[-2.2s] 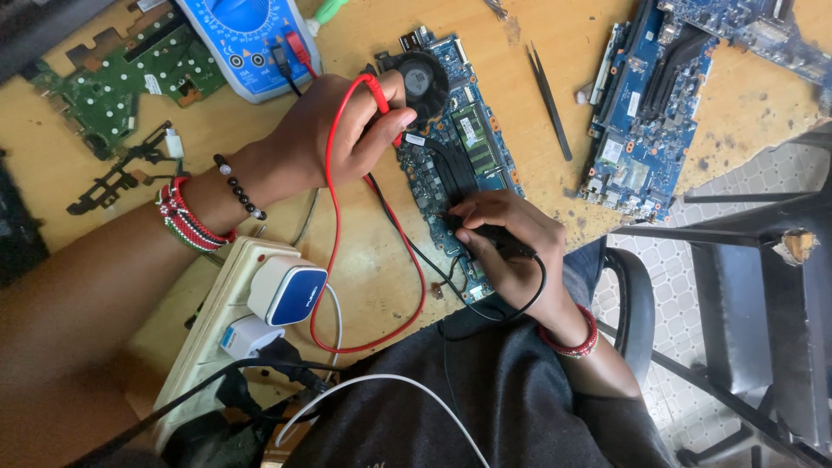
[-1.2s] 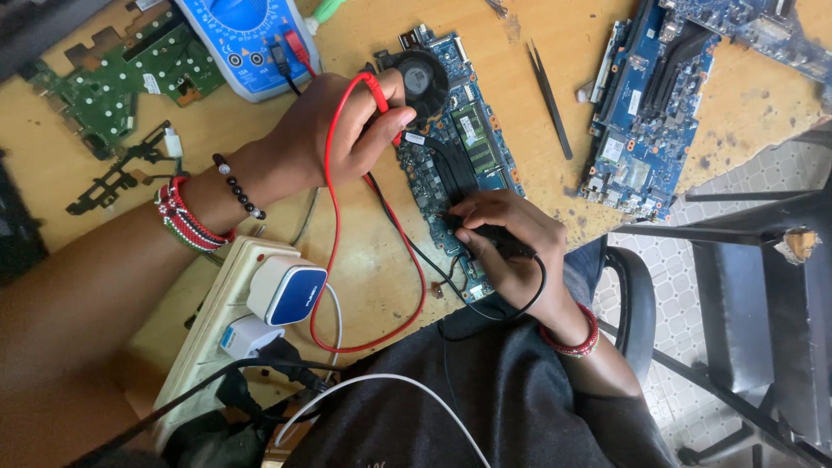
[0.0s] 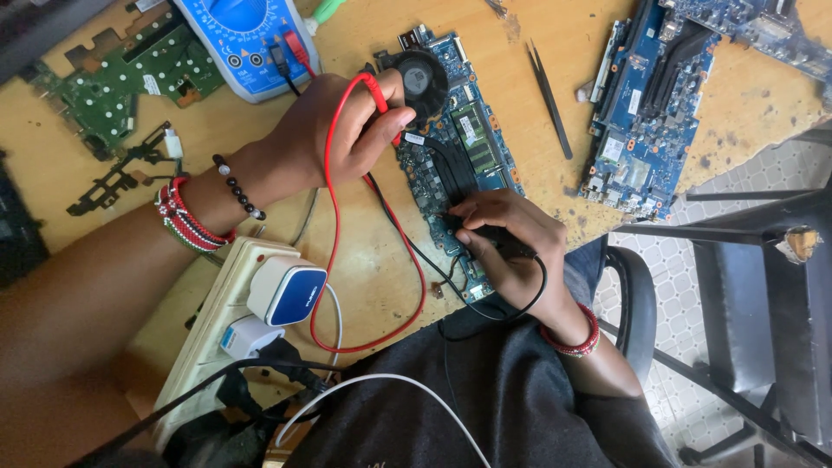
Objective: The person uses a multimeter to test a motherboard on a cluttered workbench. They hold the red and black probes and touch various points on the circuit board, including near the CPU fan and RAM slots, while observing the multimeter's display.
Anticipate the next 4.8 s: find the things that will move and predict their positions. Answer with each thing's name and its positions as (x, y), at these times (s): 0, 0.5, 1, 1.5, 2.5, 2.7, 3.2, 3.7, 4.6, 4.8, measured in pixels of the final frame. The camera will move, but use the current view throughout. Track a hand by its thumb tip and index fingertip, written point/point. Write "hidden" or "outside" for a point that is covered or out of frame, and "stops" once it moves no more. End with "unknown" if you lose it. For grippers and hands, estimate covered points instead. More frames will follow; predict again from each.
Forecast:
black multimeter probe: (484, 230) (491, 225) (496, 212) (491, 217) (488, 223) stops
right hand: (458, 233)/(464, 230) (468, 223)/(476, 223) (480, 211)/(484, 213) (471, 216)/(475, 215) (466, 223)/(467, 222) stops

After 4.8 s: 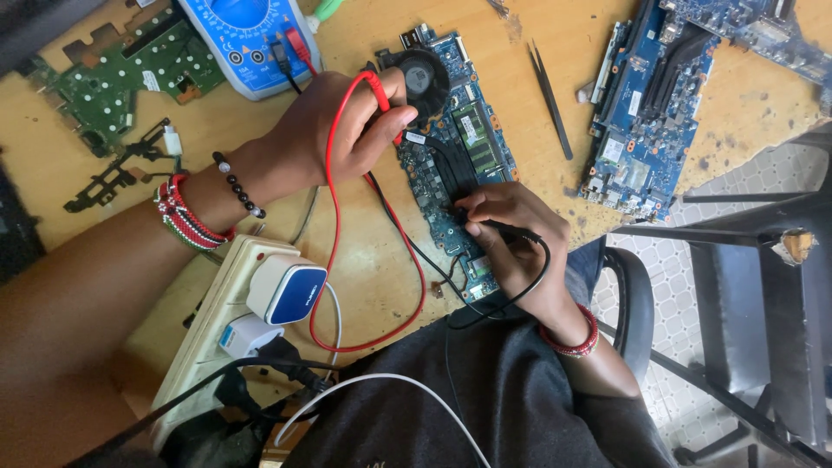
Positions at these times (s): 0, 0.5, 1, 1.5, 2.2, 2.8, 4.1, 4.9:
black multimeter probe: (491, 224) (490, 224) (491, 224) (492, 226) (491, 228) (495, 223) (486, 161) (463, 171)
right hand: (467, 222)/(469, 221) (468, 223)/(468, 222) (469, 221)/(467, 221) (469, 222)/(468, 222) (468, 224)/(467, 224) (475, 217)/(471, 218) (481, 168)/(465, 154) (440, 173)/(437, 169)

